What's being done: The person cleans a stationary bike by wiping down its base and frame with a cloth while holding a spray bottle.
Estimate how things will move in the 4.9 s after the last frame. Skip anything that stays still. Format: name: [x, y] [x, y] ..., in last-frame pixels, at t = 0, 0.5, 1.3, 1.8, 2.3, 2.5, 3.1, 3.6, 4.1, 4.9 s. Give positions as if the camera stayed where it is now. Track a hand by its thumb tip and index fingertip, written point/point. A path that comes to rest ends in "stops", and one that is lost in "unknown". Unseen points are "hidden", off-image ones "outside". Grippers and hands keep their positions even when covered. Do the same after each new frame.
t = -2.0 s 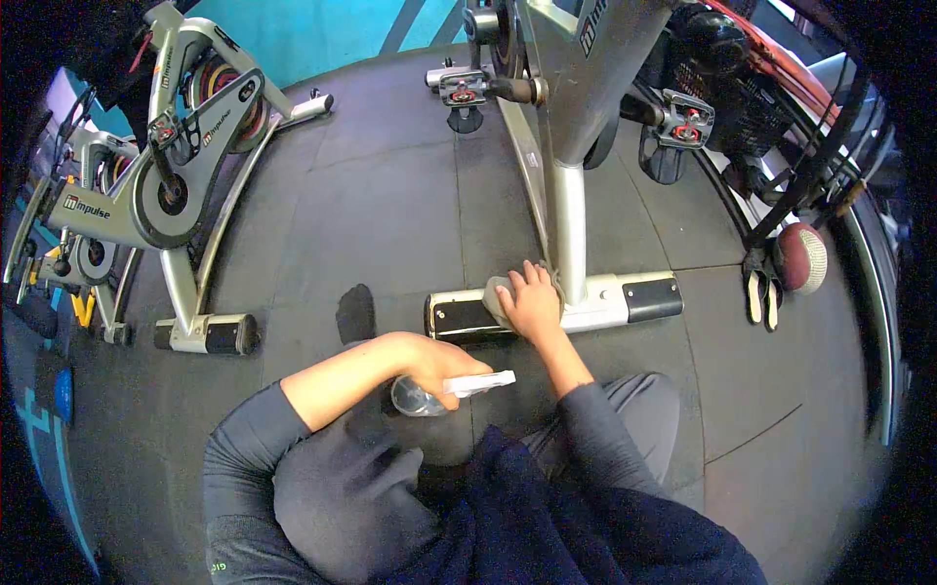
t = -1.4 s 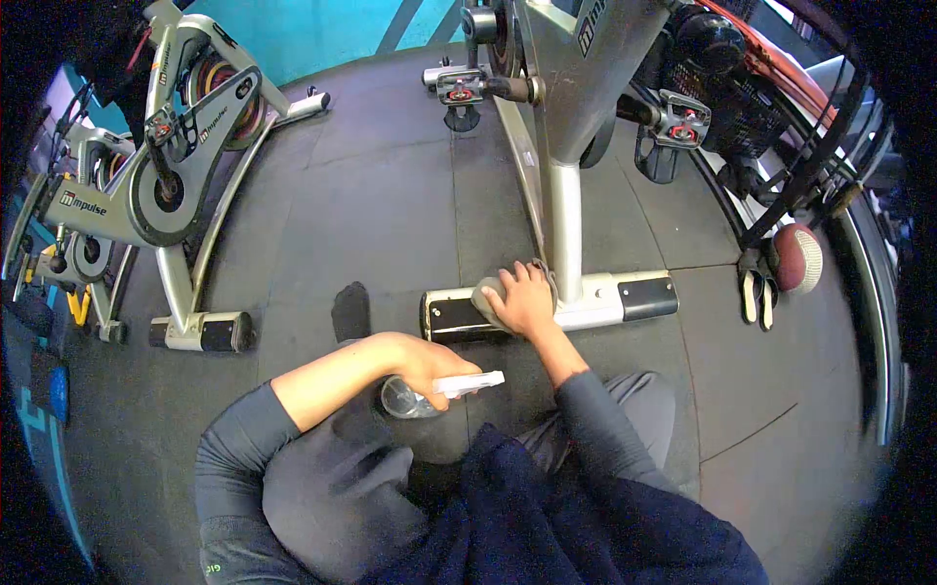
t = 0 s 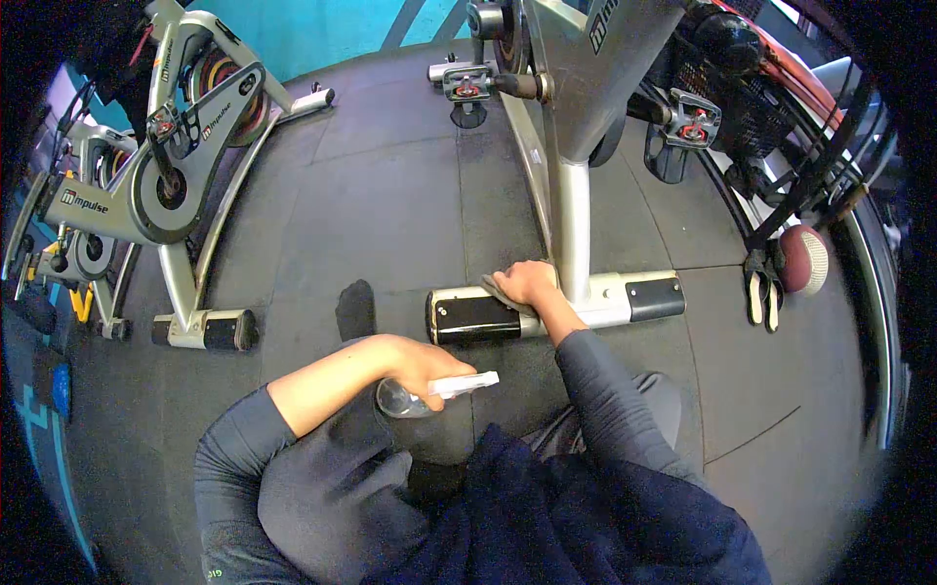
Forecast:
clear spray bottle with white nozzle: [420, 393] [421, 393] [411, 393] [413, 393] [406, 396] [405, 393] [401, 396] [385, 401] [394, 398] [392, 397]
grey-green cloth: [512, 292] [528, 313] [505, 292] [508, 317] [477, 303] [475, 300] [467, 315] [460, 300] stops
left hand: [436, 415]/[468, 395] [440, 414]/[475, 393] [426, 415]/[461, 395] [430, 412]/[464, 389] [422, 416]/[455, 394] [421, 416]/[454, 393] [418, 414]/[454, 391] [398, 420]/[430, 395] [406, 415]/[440, 391] [408, 416]/[440, 391]
right hand: [496, 273]/[512, 283] [505, 349]/[523, 315] [487, 276]/[503, 286] [484, 355]/[484, 323] [454, 281]/[462, 280] [453, 281]/[464, 284] [434, 350]/[436, 308] [421, 293]/[436, 294] [419, 351]/[423, 339] [409, 315]/[424, 303]

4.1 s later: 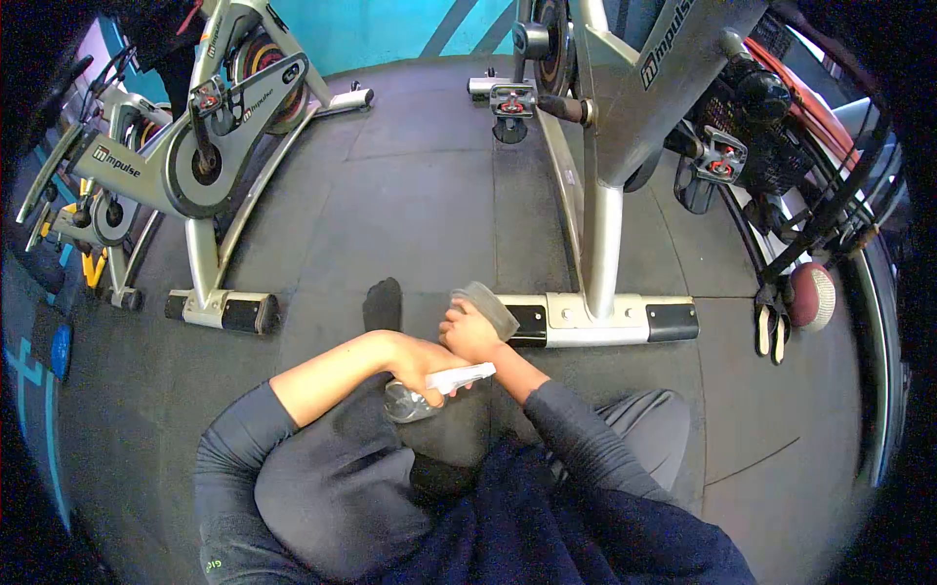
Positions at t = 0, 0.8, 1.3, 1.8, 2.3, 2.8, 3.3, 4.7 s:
grey-green cloth: [485, 312] [485, 307] [478, 316] [566, 369] [529, 334] [531, 346] [522, 321] [517, 329]
right hand: [445, 352]/[449, 341] [439, 316]/[454, 306] [442, 353]/[451, 347] [603, 331]/[587, 337] [531, 335]/[534, 302] [499, 334]/[507, 300] [499, 271]/[503, 251] [487, 351]/[488, 317]

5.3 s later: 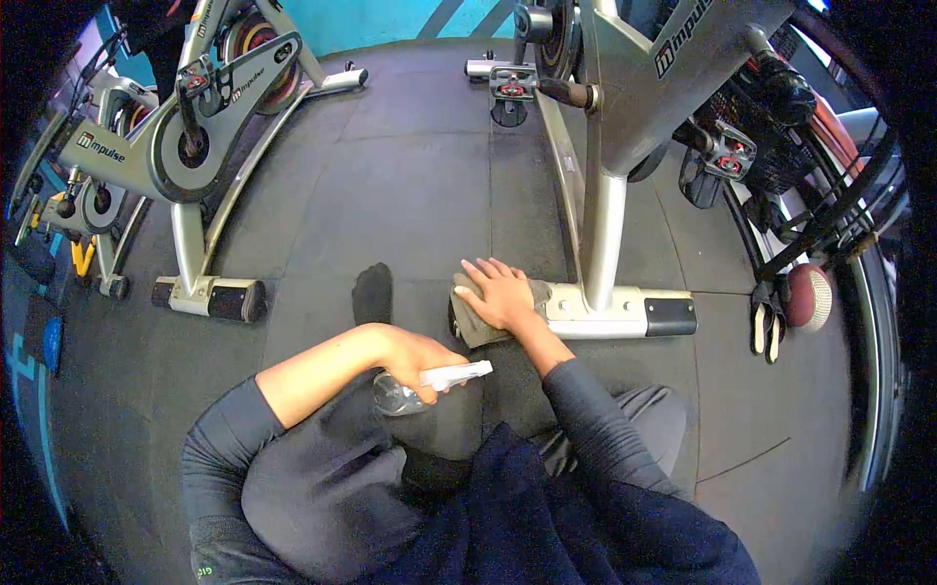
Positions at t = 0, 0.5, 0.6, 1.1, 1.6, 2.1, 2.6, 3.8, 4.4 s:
clear spray bottle with white nozzle: [417, 386] [419, 387] [419, 386] [428, 375] [434, 347] [424, 346] [403, 359] [421, 375] [414, 377]
left hand: [431, 407]/[464, 386] [433, 408]/[466, 387] [433, 410]/[466, 388] [444, 390]/[471, 363] [454, 354]/[472, 323] [438, 353]/[454, 320] [414, 367]/[434, 334] [430, 395]/[462, 367] [423, 396]/[452, 369]
right hand: [460, 294]/[469, 267] [495, 301]/[494, 293] [512, 264]/[512, 260] [502, 244]/[504, 236] [499, 257]/[498, 248] [503, 265]/[498, 256] [494, 336]/[498, 304] [466, 334]/[478, 312] [472, 343]/[481, 339]

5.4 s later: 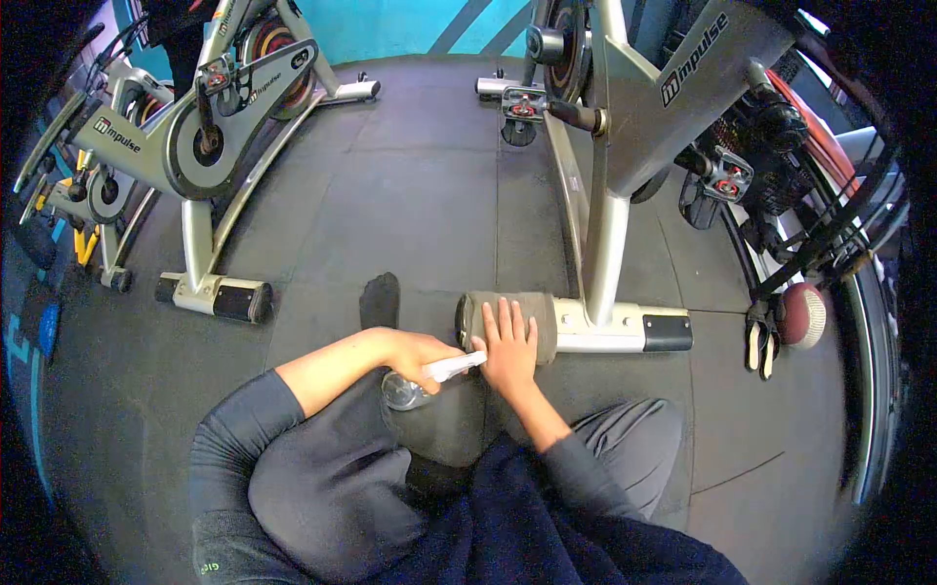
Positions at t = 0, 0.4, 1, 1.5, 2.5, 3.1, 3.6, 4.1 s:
grey-green cloth: [509, 326] [510, 326] [511, 328] [491, 317] [517, 333] [515, 326] [495, 323] [494, 314]
right hand: [475, 336]/[488, 303] [470, 330]/[475, 295] [474, 336]/[483, 302] [447, 305]/[464, 282] [483, 326]/[500, 295] [485, 323]/[493, 294] [451, 308]/[469, 277] [460, 305]/[468, 288]

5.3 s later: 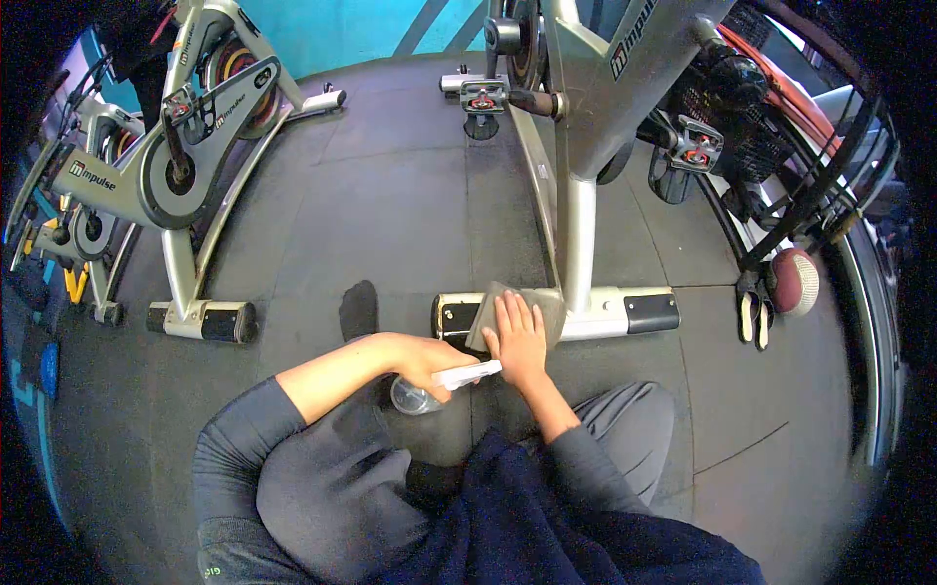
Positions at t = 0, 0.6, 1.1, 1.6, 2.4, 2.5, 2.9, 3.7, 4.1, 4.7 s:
clear spray bottle with white nozzle: [433, 385] [434, 388] [437, 385] [435, 387] [432, 385] [430, 386] [423, 386] [395, 395] [382, 394] [391, 391]
grey-green cloth: [517, 317] [508, 304] [535, 318] [516, 300] [534, 320] [532, 316] [512, 302] [461, 317] [455, 301] [448, 318]
left hand: [445, 406]/[476, 381] [444, 407]/[475, 386] [447, 405]/[481, 383] [443, 405]/[478, 382] [446, 406]/[478, 383] [442, 407]/[475, 385] [437, 408]/[469, 382] [405, 413]/[435, 390] [395, 411]/[421, 384] [403, 408]/[435, 383]
right hand: [485, 330]/[501, 298] [487, 282]/[502, 285] [510, 327]/[524, 300] [492, 279]/[510, 285] [506, 341]/[518, 306] [502, 328]/[513, 295] [491, 284]/[506, 295] [424, 339]/[423, 313] [416, 326]/[428, 314] [427, 368]/[435, 356]

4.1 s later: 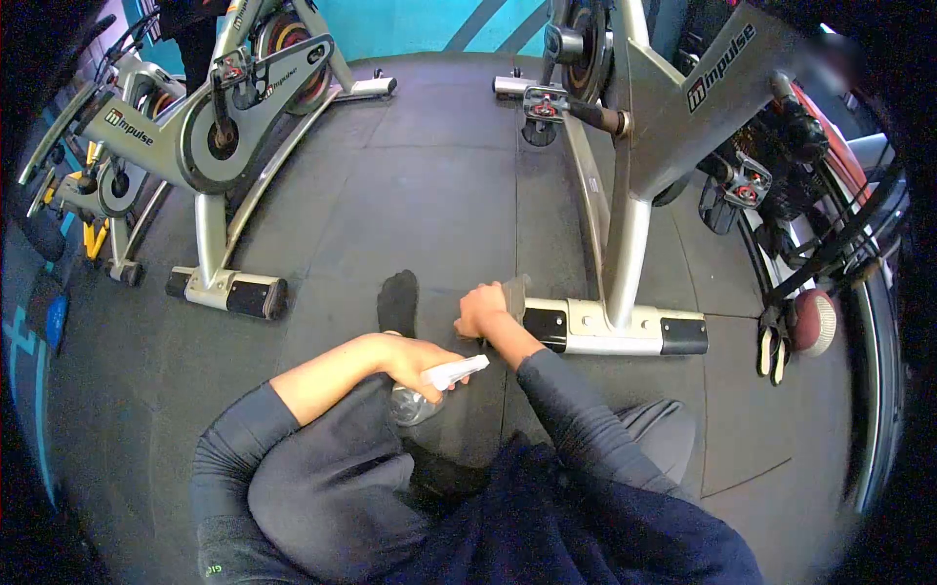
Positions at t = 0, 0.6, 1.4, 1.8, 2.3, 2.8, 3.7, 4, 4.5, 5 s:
clear spray bottle with white nozzle: [427, 389] [438, 387] [469, 387] stops
grey-green cloth: [501, 303] [493, 318] [592, 337] [562, 328] [560, 334] [560, 338] [559, 343] [558, 334] stops
left hand: [440, 407]/[467, 382] [449, 405]/[481, 383] [483, 406]/[516, 389] [493, 409]/[525, 393] [486, 407]/[519, 394] [482, 408]/[516, 391] [486, 408]/[519, 388] [483, 405]/[516, 390] [482, 406]/[517, 387] [488, 407]/[526, 386]
right hand: [460, 323]/[472, 312] [466, 367]/[475, 356] [571, 337]/[582, 309] [535, 331]/[544, 302] [535, 346]/[542, 310] [533, 358]/[544, 316] [525, 365]/[540, 324] [522, 348]/[538, 312] [522, 345]/[538, 308] [519, 356]/[538, 315]

